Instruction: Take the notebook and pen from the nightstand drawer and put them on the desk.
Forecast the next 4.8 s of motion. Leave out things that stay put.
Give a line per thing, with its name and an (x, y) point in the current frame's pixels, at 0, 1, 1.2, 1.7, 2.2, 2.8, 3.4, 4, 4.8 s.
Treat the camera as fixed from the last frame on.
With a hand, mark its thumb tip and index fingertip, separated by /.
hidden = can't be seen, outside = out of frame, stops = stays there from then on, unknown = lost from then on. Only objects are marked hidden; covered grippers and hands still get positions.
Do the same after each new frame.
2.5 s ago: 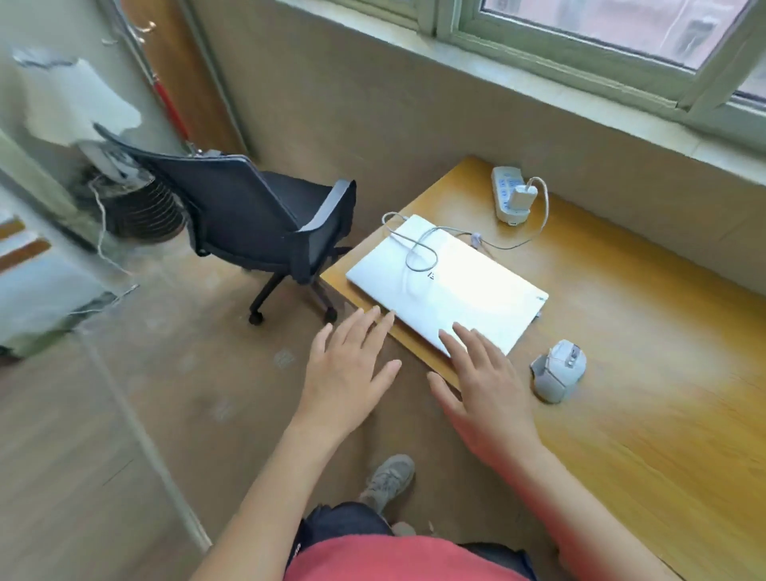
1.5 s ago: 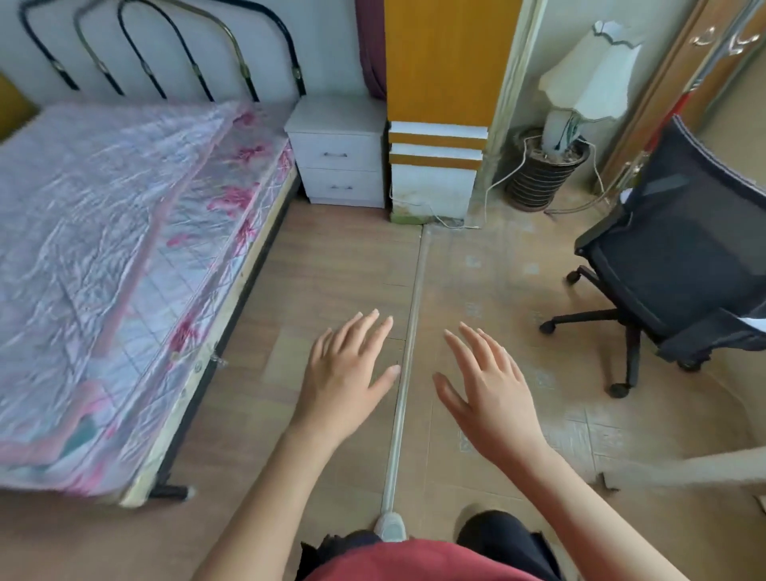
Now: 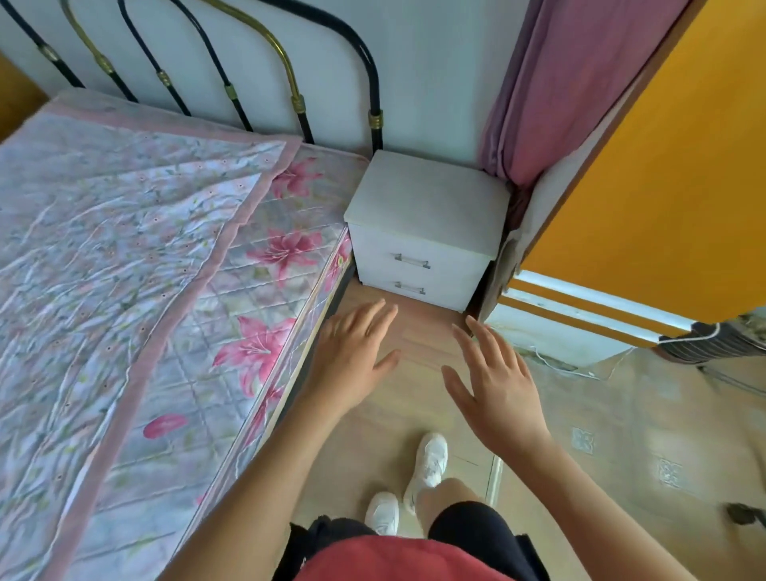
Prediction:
white nightstand drawer with gold lining: (413, 258) (413, 258) (414, 259) (409, 264) (397, 297) (402, 283) stops
brown notebook: hidden hidden hidden (400, 233) (400, 233) (400, 233) (400, 233) (409, 248) (410, 245)
left hand: (397, 354)/(389, 309) (392, 248)/(400, 260) (387, 251)/(401, 260) (380, 269)/(397, 271) (364, 308)/(386, 308) (376, 275)/(354, 270) (408, 275)/(399, 254) (400, 281)/(393, 266) (395, 272)/(391, 258)
right hand: (447, 368)/(457, 335) (418, 255)/(424, 235) (417, 257)/(424, 235) (416, 258)/(425, 235) (414, 259)/(424, 237) (409, 271)/(418, 259) (420, 287)/(432, 269) (428, 289)/(432, 278) (429, 272)/(432, 265)

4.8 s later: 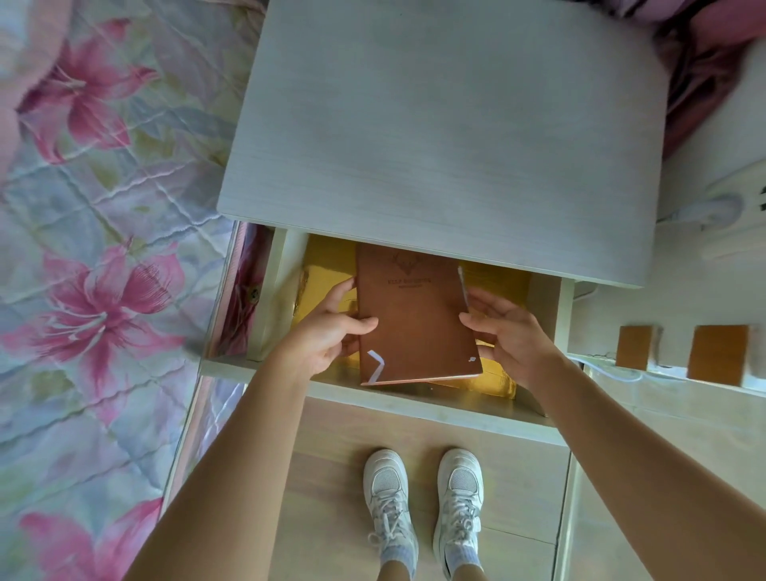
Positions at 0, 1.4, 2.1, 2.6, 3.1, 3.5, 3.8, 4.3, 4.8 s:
white nightstand drawer with gold lining: (401, 395) (401, 395) (401, 395) (401, 395) (401, 369) (406, 291) (411, 261) (418, 279) (418, 279)
brown notebook: (415, 314) (430, 172) (449, 140) (446, 142) (446, 142) (446, 142) (446, 142) (446, 142) (456, 164)
translucent white pen: (464, 294) (512, 177) (510, 157) (516, 157) (516, 157) (516, 157) (516, 157) (516, 157) (520, 171)
left hand: (378, 327)/(363, 280) (363, 218)/(337, 128) (418, 182)/(398, 126) (400, 305)/(378, 245) (374, 414)/(339, 294) (376, 307)/(339, 200) (374, 244)/(345, 159) (389, 147)/(348, 117) (423, 196)/(414, 158)
right hand: (461, 319)/(461, 290) (515, 187)/(531, 149) (476, 187)/(514, 132) (446, 242)/(454, 183) (423, 286)/(424, 223) (439, 266)/(442, 214) (440, 266)/(441, 212) (511, 194)/(540, 132) (506, 201)/(528, 168)

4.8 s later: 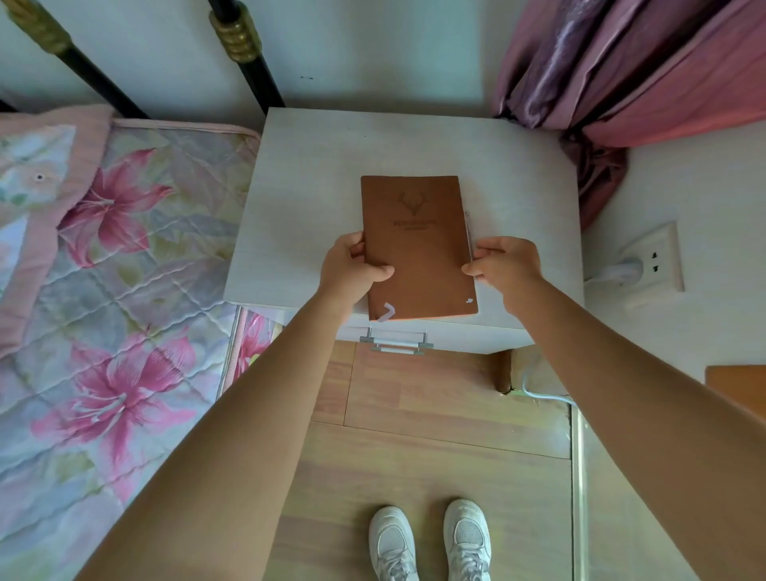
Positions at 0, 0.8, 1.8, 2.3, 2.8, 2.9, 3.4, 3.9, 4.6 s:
translucent white pen: (472, 246) (529, 261) hidden hidden hidden hidden hidden hidden hidden
left hand: (392, 276)/(383, 245) (373, 324)/(330, 234) unknown
right hand: (460, 273)/(476, 244) (527, 275)/(538, 222) unknown

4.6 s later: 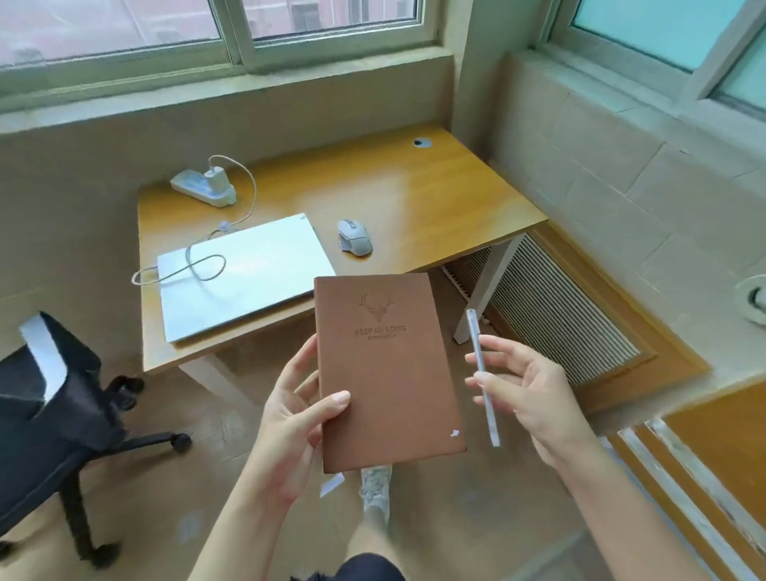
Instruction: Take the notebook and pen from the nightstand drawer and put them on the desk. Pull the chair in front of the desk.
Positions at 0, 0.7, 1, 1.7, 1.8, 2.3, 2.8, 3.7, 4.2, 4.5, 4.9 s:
brown notebook: (385, 369) (422, 204) (421, 209) stops
translucent white pen: (482, 377) (473, 206) (460, 206) (452, 199) stops
black mesh office chair: (42, 419) (42, 419) (42, 419) (42, 419) (42, 419) (42, 419) (42, 419) (42, 419) outside (10, 444) (28, 474)
left hand: (356, 402)/(326, 339) (414, 204)/(391, 191) (415, 209)/(395, 197) (430, 224)/(405, 207) (426, 212)/(403, 198) (405, 201)/(378, 183) (282, 393)/(228, 394) outside outside outside outside
right hand: (477, 377)/(478, 338) (470, 199)/(469, 185) (458, 199)/(456, 194) (454, 204)/(451, 198) (457, 197)/(452, 191) (429, 171)/(417, 158) (317, 344)/(284, 319) outside outside outside outside

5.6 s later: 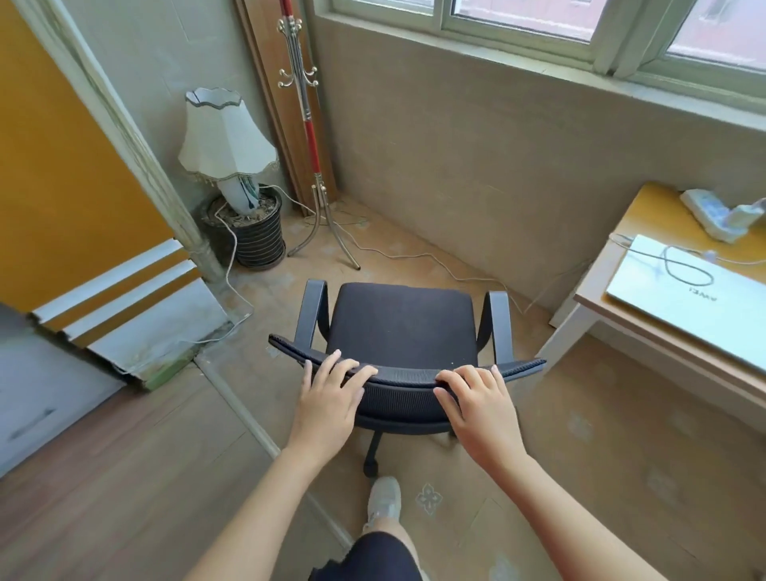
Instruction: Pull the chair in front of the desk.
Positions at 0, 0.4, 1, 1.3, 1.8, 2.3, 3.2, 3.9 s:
black mesh office chair: (403, 357) (401, 416) (434, 471) (503, 516) outside (675, 579) (762, 501) outside
left hand: (358, 393)/(370, 371) (373, 539)/(380, 514) outside outside outside outside outside outside
right hand: (441, 387)/(442, 381) (449, 543)/(471, 510) outside outside outside outside outside outside

